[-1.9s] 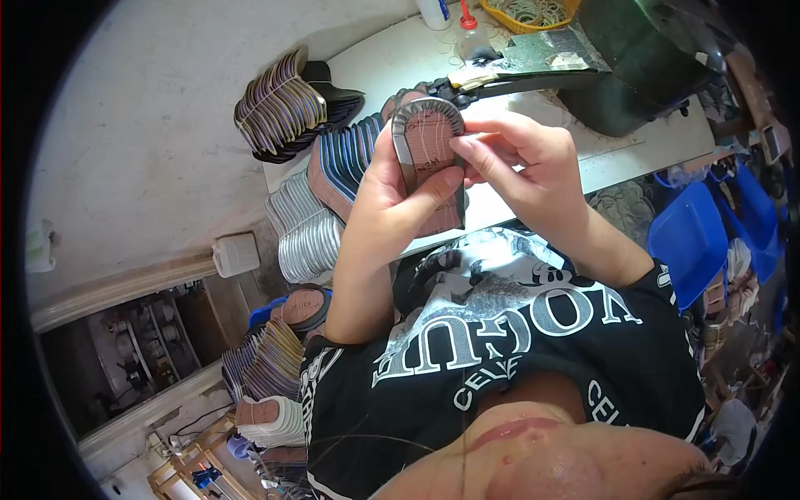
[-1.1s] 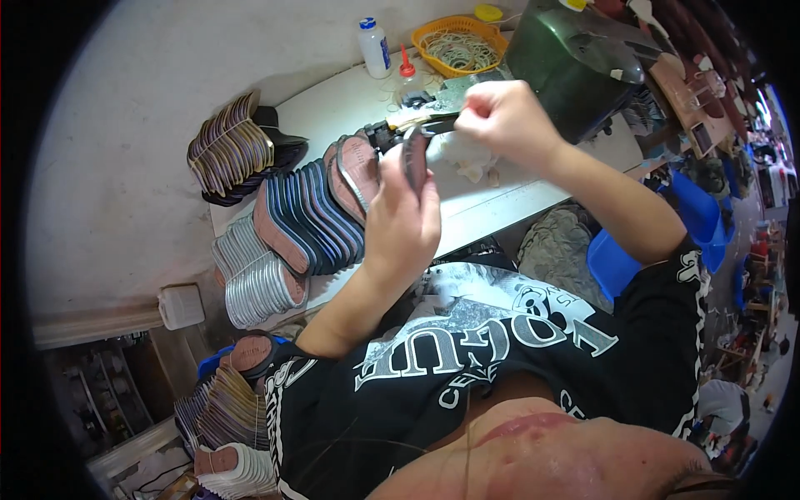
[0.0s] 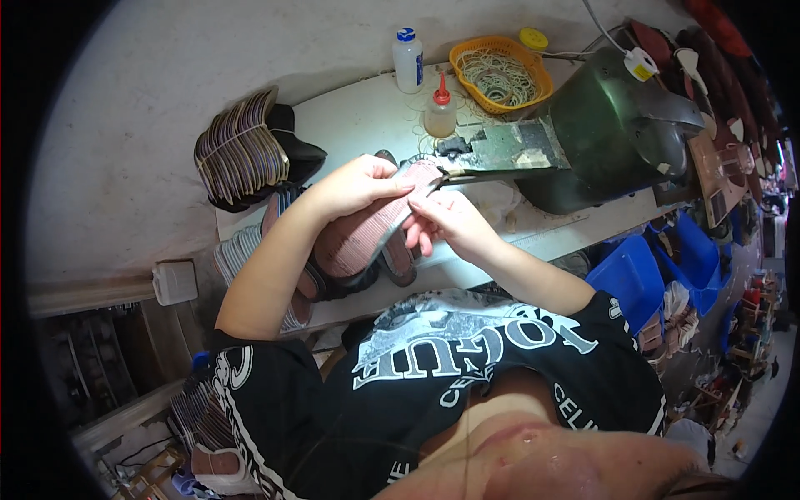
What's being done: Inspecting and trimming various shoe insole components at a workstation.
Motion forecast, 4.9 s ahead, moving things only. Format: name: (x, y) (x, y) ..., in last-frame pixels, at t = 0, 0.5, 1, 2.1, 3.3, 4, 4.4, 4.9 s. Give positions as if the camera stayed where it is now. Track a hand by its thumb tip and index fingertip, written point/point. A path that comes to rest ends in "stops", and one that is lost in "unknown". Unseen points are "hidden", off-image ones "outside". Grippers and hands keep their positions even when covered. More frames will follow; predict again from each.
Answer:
pink insole with dark gray trim: (372, 225) (434, 214) (398, 208) (422, 206) (417, 165) (392, 188) (427, 218) (436, 197)
left hand: (412, 188)/(405, 202) (438, 168)/(422, 204) (379, 155)/(396, 169) (398, 145)/(380, 146) (412, 157)/(403, 137) (404, 172)/(379, 171) (428, 177)/(399, 210) (426, 181)/(398, 204)
right hand: (416, 200)/(407, 227) (451, 187)/(437, 209) (418, 276)/(427, 263) (446, 258)/(433, 258) (436, 178)/(413, 181) (442, 164)/(418, 174) (433, 216)/(425, 201) (471, 240)/(458, 247)

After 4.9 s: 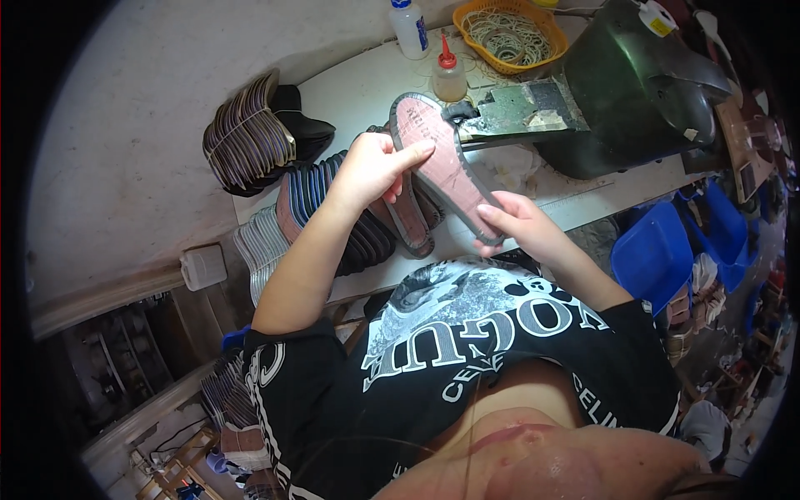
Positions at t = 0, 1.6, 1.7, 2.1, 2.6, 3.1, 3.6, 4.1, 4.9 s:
pink insole with dark gray trim: (442, 166) (397, 212) stops
pink insole with blue-gray trim, stamped 35: (289, 222) (293, 241) (293, 238) (322, 219) (337, 210) (451, 249) (445, 187) (460, 166) (441, 121)
left hand: (432, 150)/(406, 175) (295, 209)/(263, 209) (294, 210)/(259, 209) (300, 211)/(265, 212) (351, 203)/(273, 195) (403, 164)/(422, 144) (409, 151)/(398, 135) (414, 106)/(416, 101) (426, 114)/(431, 82)
right hand: (484, 209)/(472, 216) (431, 259)/(431, 263) (433, 258)/(433, 261) (428, 250)/(428, 255) (431, 243)/(427, 233) (467, 204)/(434, 191) (442, 176)/(443, 188) (479, 165)/(460, 168) (439, 141)/(419, 151)

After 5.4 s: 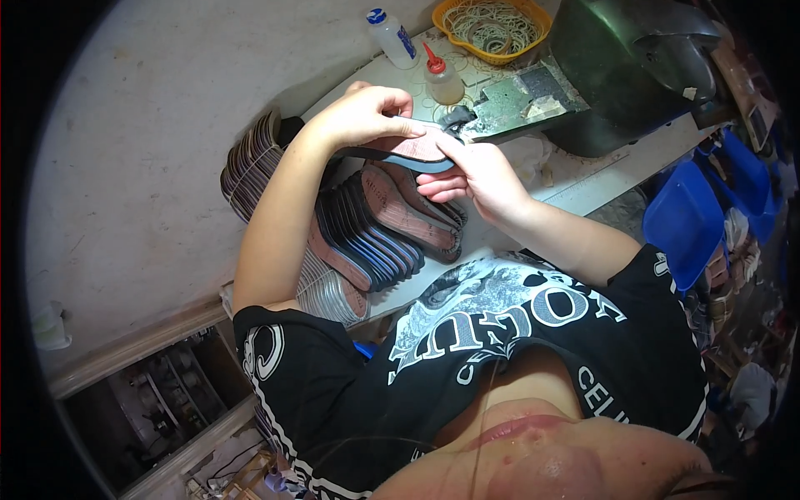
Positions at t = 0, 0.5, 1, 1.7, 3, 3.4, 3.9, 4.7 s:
pink insole with blue-gray trim, stamped 35: (402, 146) (390, 182) (466, 205) (436, 157) (405, 162) (450, 197) (449, 177) (425, 194)
left hand: (419, 134)/(398, 128) (415, 141)/(399, 151) (440, 147)/(427, 182) (414, 125)/(411, 131) (416, 145)/(387, 147) (438, 156)/(417, 192) (430, 153)/(403, 184) (420, 188)/(413, 158)
right hand: (444, 135)/(425, 160) (442, 135)/(427, 154) (456, 155)/(447, 158) (446, 177)/(437, 176) (445, 142)/(427, 154) (440, 191)/(434, 161) (473, 213)/(470, 219) (462, 184)/(460, 177)

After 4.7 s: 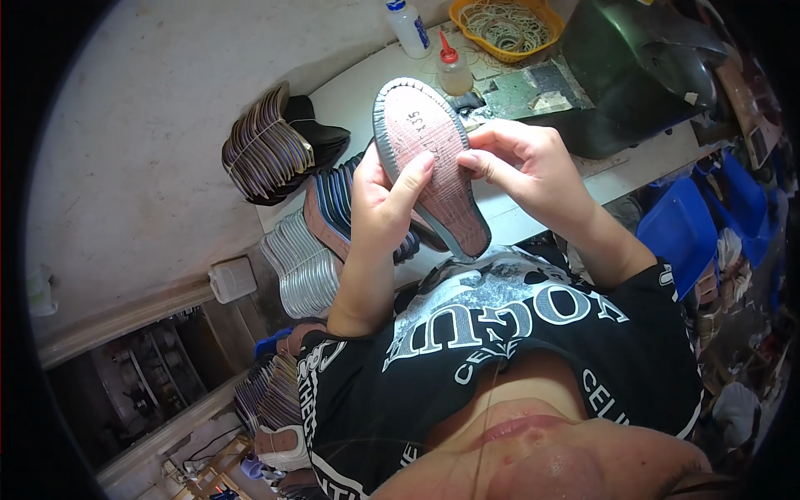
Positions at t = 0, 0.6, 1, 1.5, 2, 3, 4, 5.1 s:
pink insole with blue-gray trim, stamped 35: (432, 166) (440, 165) (423, 167) (380, 170) (449, 162) (416, 204) stops
pink insole with blue-gray trim: (322, 225) (322, 225) (322, 225) (322, 225) (322, 225) (320, 204) (443, 189) (441, 124)
left hand: (427, 161)/(422, 133) (461, 193)/(452, 166) (439, 176)/(421, 157) (401, 167)/(390, 151) (422, 130)/(405, 125) (365, 212)/(304, 201) (426, 153)/(413, 128) (405, 75)/(392, 79)
right hand: (469, 160)/(466, 155) (473, 176)/(478, 170) (469, 159)/(470, 163) (502, 129)/(503, 127) (474, 198)/(465, 204) (440, 249)/(433, 224) (462, 175)/(460, 189) (459, 145)/(438, 164)

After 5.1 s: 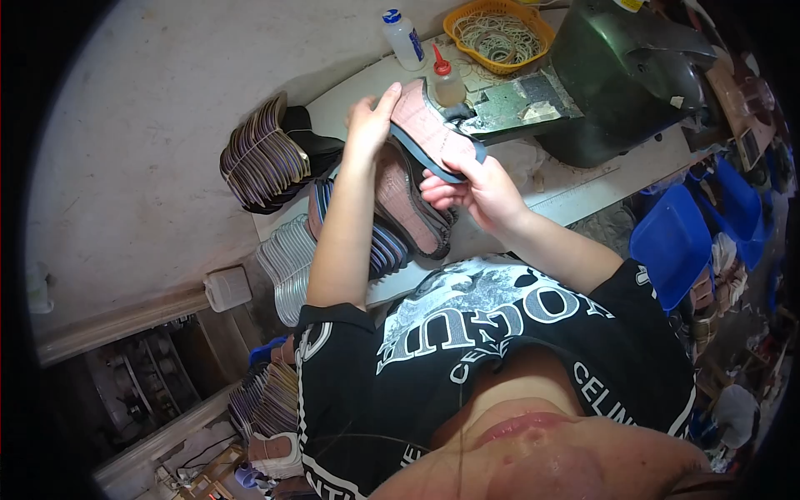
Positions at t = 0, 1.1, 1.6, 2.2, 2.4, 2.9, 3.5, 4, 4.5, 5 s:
pink insole with blue-gray trim: (431, 134) (394, 167) (415, 213) (442, 205) (469, 188) (442, 158) (436, 145) (425, 137) (419, 142) (410, 178)
left hand: (399, 87)/(387, 91) (428, 134)/(410, 139) (438, 143)/(426, 167) (436, 137)/(427, 167) (439, 134)/(422, 170) (414, 102)/(393, 133) (415, 130)/(408, 130) (415, 131)/(417, 112) (402, 138)/(385, 142) (407, 152)/(398, 155)
right hand: (449, 154)/(430, 174) (445, 127)/(428, 147) (451, 132)/(437, 145) (448, 137)/(438, 152) (473, 177)/(463, 186) (456, 175)/(443, 178) (431, 182)/(421, 184) (437, 147)/(422, 157) (438, 137)/(419, 149) (438, 132)/(421, 154)

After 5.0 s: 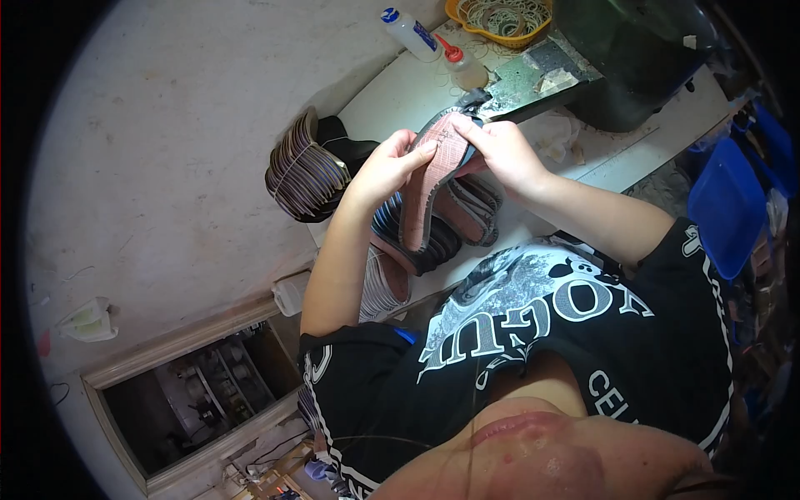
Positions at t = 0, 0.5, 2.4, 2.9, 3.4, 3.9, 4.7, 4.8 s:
pink insole with blue-gray trim: (432, 171) (475, 168) (464, 168) (442, 181) (408, 189) (451, 167) (453, 144) (436, 185)
left hand: (435, 144)/(430, 149) (456, 141)/(459, 177) (484, 186)/(471, 177) (467, 193)/(453, 185) (429, 191)/(419, 182) (407, 143)/(411, 140) (404, 119)/(422, 127) (366, 163)/(383, 160)
right hand: (459, 121)/(448, 145) (467, 164)/(461, 158) (494, 152)/(494, 152) (480, 159)/(486, 154) (484, 133)/(488, 134) (493, 205)/(485, 205) (489, 168)/(482, 177) (479, 203)/(472, 208)

